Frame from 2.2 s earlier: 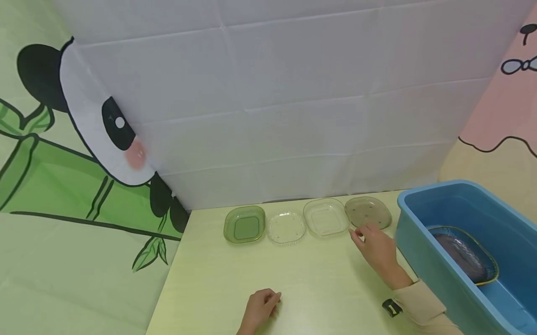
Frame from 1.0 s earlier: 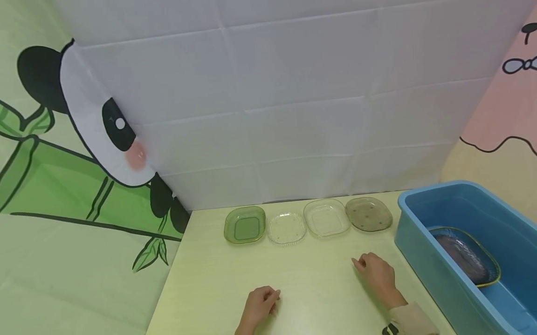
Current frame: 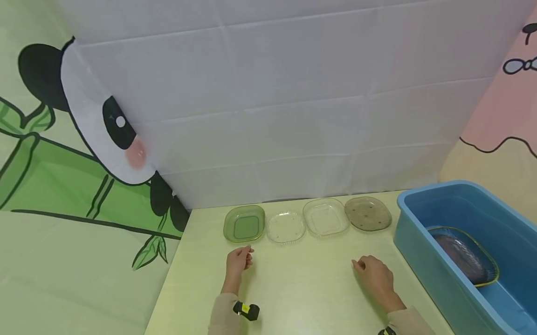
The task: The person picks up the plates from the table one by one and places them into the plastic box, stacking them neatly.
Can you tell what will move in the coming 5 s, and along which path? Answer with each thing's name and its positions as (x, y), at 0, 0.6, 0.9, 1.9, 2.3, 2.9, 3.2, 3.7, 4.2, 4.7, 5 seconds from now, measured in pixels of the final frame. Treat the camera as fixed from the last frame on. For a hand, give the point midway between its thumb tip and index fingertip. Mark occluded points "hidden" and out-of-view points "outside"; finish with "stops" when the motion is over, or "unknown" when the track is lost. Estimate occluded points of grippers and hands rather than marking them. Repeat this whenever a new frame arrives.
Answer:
green translucent plate with gold rim: (244, 224) (244, 224) (244, 224) (244, 224) (243, 222) (248, 223) (258, 228) (266, 235) (282, 249) (292, 257) (301, 259)
left hand: (245, 248) (242, 240) (242, 240) (241, 239) (239, 240) (233, 247) (238, 250) (243, 256) (252, 265) (261, 270) (267, 270)
right hand: (347, 266) (349, 266) (351, 266) (352, 269) (357, 269) (356, 272) (356, 273) (356, 275) stops

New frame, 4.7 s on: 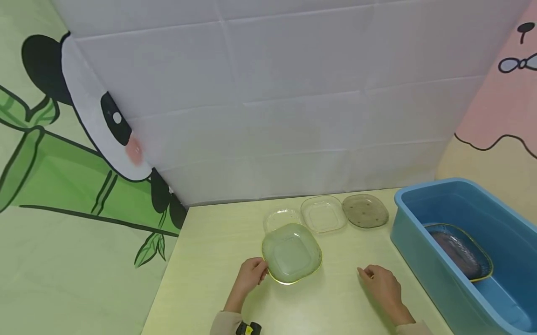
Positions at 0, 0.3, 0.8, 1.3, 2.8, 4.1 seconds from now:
green translucent plate with gold rim: (292, 253) (300, 255) (309, 261) (313, 266) (319, 255) (373, 209)
left hand: (260, 267) (267, 267) (273, 268) (277, 273) (273, 275) (268, 282)
right hand: (352, 274) (352, 273) (351, 271) (343, 262) (340, 258) (394, 232)

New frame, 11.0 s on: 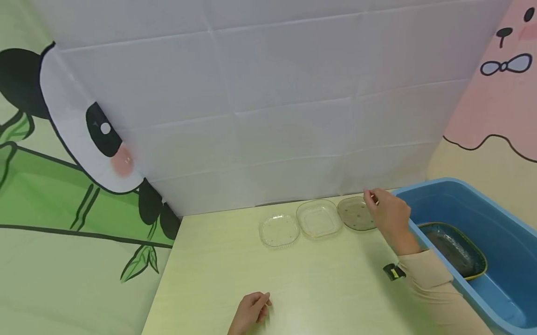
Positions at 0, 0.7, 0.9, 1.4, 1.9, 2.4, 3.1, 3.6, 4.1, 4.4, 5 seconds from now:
left hand: (264, 298) (264, 298) (265, 299) (266, 289) (260, 263) (260, 250) (262, 246) (264, 245) (263, 245) (261, 244) (259, 241)
right hand: (359, 194) (352, 246) (353, 252) (359, 252) (367, 251) (365, 258) (367, 267) (370, 269) (370, 270) (369, 270) (365, 268)

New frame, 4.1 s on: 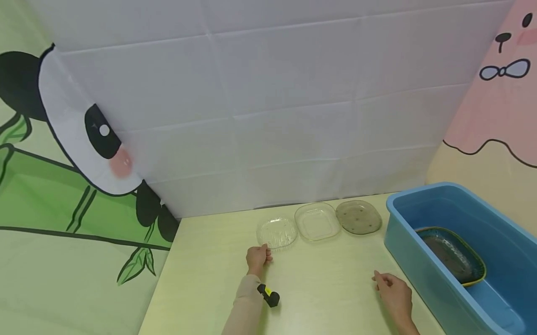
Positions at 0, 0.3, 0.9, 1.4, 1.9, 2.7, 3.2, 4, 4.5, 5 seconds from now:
clear ribbed plate: (277, 233) (274, 232) (274, 228) (284, 231) (294, 246) (299, 252) (303, 260) (306, 264) stops
left hand: (260, 248) (258, 246) (256, 244) (265, 252) (275, 266) (280, 273) (285, 281) (288, 285) stops
right hand: (367, 275) (366, 275) (363, 273) (357, 275) (351, 269) (334, 264) (323, 270) (321, 276) stops

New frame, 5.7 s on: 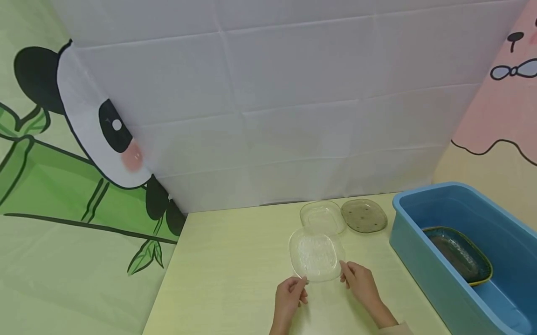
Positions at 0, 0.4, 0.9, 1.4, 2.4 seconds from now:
clear ribbed plate: (317, 254) (328, 246) (345, 229) (355, 204) (422, 175)
right hand: (333, 268) (343, 262) (361, 245) (376, 216) (451, 186)

